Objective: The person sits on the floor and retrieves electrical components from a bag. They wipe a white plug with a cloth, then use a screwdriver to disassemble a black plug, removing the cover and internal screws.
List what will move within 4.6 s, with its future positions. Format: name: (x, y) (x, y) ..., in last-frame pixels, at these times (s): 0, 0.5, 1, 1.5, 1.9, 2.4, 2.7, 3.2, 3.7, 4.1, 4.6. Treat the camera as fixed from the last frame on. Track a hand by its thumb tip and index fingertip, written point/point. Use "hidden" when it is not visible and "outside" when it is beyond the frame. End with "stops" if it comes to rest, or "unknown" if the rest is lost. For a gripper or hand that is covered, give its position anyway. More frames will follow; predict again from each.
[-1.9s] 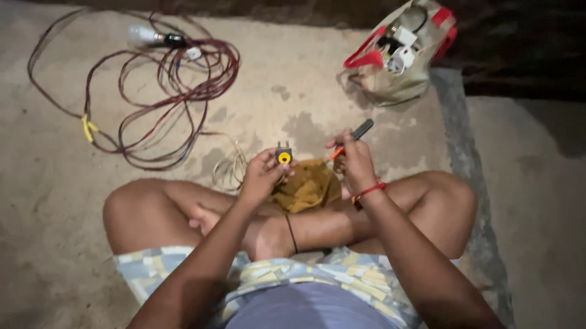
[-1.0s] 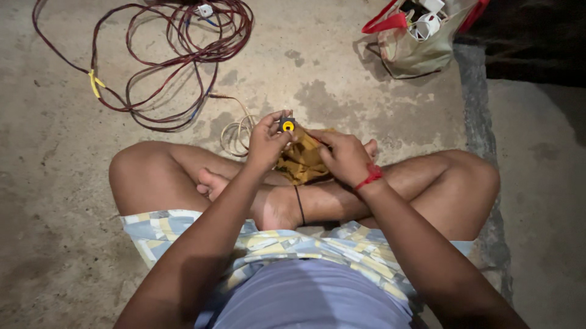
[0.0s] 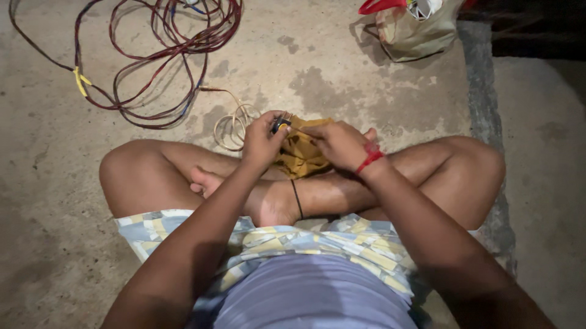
black two-pin plug with cord: (280, 123) (283, 123) (291, 126) (285, 121) (274, 112) (264, 105) (266, 106) (282, 114) (281, 117) (277, 125) (280, 129)
orange and black screwdriver: (309, 133) (308, 131) (311, 133) (319, 119) (314, 119) (314, 121) (311, 126) (312, 128) (309, 129) (304, 135) (300, 135)
round yellow plug cap: (283, 127) (286, 126) (293, 129) (284, 122) (271, 114) (263, 107) (266, 108) (282, 116) (283, 119) (276, 127) (280, 132)
left hand: (288, 128)/(284, 115) (288, 132)/(289, 113) (292, 136)/(296, 118) (286, 125)/(290, 110) (275, 112)/(275, 96) (251, 100)/(273, 90) (254, 101)/(276, 92) (280, 118)/(287, 101) (284, 117)/(290, 106) (265, 104)/(284, 115) (263, 101)/(288, 121)
right hand: (316, 140)/(302, 127) (323, 138)/(306, 124) (316, 140)/(303, 129) (320, 126)/(309, 117) (316, 124)/(304, 119) (316, 126)/(304, 122) (312, 131)/(300, 130) (313, 129)/(307, 134) (310, 131)/(298, 119) (305, 136)/(296, 131) (301, 138)/(298, 141)

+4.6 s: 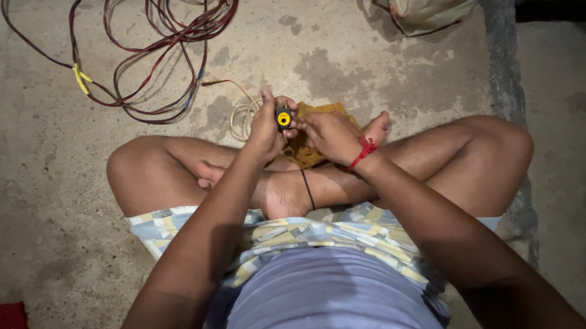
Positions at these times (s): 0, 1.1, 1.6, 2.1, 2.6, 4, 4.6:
black two-pin plug with cord: (284, 117) (281, 125) (286, 125) (285, 120) (281, 115) (284, 111) (280, 105)
orange and black screwdriver: (305, 123) (301, 123) (306, 124) (321, 111) hidden (359, 72) (309, 104)
round yellow plug cap: (284, 120) (281, 128) (284, 129) (285, 122) (282, 117) (329, 89) (329, 89)
left hand: (264, 89)/(292, 108) (265, 95)/(293, 117) (269, 92)/(300, 116) (264, 91)/(290, 109) (260, 93)/(284, 104) (275, 108)/(293, 89) (288, 102)/(280, 96)
right hand: (306, 126)/(303, 129) (303, 130)/(299, 129) (310, 129)/(304, 131) (306, 118)/(303, 109) (283, 124)/(285, 106) (344, 74)/(342, 69) (291, 120)/(299, 112)

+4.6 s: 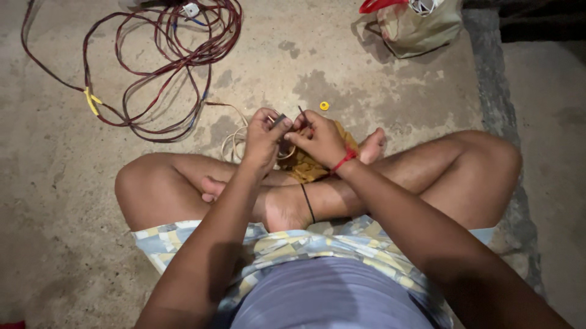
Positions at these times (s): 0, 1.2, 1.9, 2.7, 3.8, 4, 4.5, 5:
black two-pin plug with cord: (279, 122) (276, 124) (276, 131) (272, 128) (266, 127) (268, 128) (272, 131) (266, 129)
orange and black screwdriver: (307, 121) (294, 138) (289, 140) (285, 142) (286, 139) (285, 139) (281, 141) (278, 143)
left hand: (286, 120)/(279, 114) (264, 109)/(278, 112) (270, 112)/(279, 119) (260, 110)/(273, 117) (246, 112)/(267, 114) (247, 112)/(269, 115) (256, 113)/(272, 121) (247, 112)/(264, 119)
right hand: (290, 136)/(297, 128) (295, 140)/(287, 134) (282, 140)/(286, 150) (286, 143)/(280, 148) (287, 142)/(281, 147) (287, 142)/(285, 148) (281, 142)/(279, 144) (281, 145)/(281, 149)

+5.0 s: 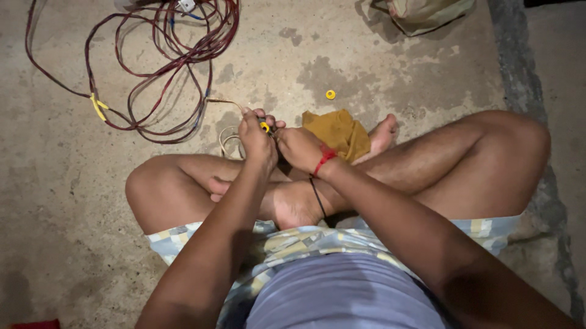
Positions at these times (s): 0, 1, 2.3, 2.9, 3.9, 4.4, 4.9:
black two-pin plug with cord: (264, 124) (263, 127) (269, 125) (280, 122) (277, 122) (280, 113) (284, 113)
orange and black screwdriver: (277, 138) (278, 142) (292, 129) hidden (318, 106) (305, 130) (311, 128)
round yellow plug cap: (265, 127) (264, 130) (272, 126) (285, 123) (300, 113) stops
left hand: (243, 108)/(261, 114) (241, 111)/(263, 115) (251, 109)/(270, 112) (268, 107)/(281, 108) (277, 122)/(276, 101) (282, 117)/(279, 103) (284, 117)/(282, 105)
right hand: (279, 140)/(281, 144) (280, 143)/(277, 142) (291, 132)/(288, 129) (287, 130)/(289, 112) (322, 115)/(314, 107) (310, 133)/(299, 128) (310, 132)/(311, 129)

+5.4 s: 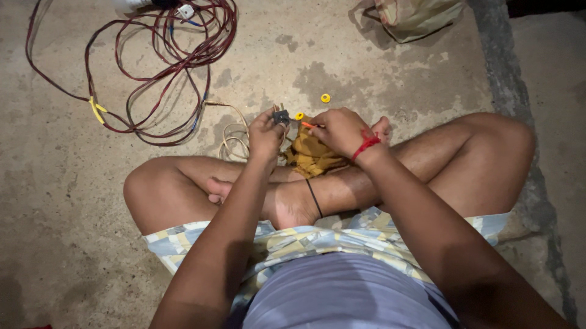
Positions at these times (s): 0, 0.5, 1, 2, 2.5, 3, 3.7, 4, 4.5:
left hand: (284, 124)/(279, 107) (288, 127)/(285, 115) (287, 127)/(288, 116) (289, 122)/(294, 114) (287, 121)/(289, 110) (278, 115)/(280, 105) (274, 117)/(276, 107) stops
right hand: (311, 132)/(310, 125) (312, 131)/(317, 124) (315, 125)/(314, 127) (306, 120)/(311, 118) (315, 116)/(318, 109) (319, 113)/(323, 115) (319, 120)/(320, 114) (319, 117)/(318, 111) (320, 121)/(316, 114)

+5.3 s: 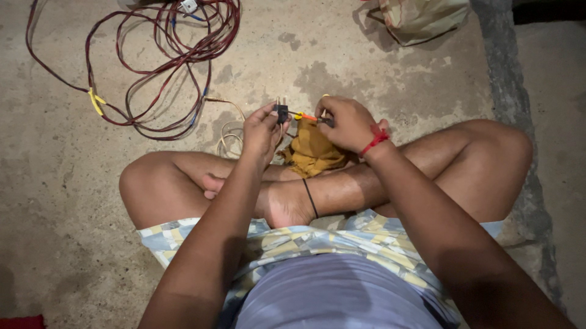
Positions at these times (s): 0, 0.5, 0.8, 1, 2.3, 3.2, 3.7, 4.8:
black two-pin plug with cord: (281, 113) (283, 113) (283, 113) (282, 113) (295, 116) (292, 117) (281, 112) (286, 118)
orange and black screwdriver: (312, 118) (312, 116) (312, 116) (309, 114) (304, 109) (306, 106) (313, 116) (316, 122)
left hand: (277, 113)/(280, 103) (277, 113)/(280, 103) (277, 113)/(280, 103) (277, 114)/(279, 103) (288, 119)/(290, 106) (284, 112)/(286, 107) (270, 107)/(273, 102) (279, 112)/(282, 107)
right hand: (323, 122)/(322, 114) (324, 115)/(321, 114) (323, 115)/(320, 113) (322, 120)/(318, 112) (294, 127)/(301, 107) (300, 117)/(306, 107) (321, 121)/(318, 116) (321, 127)/(320, 123)

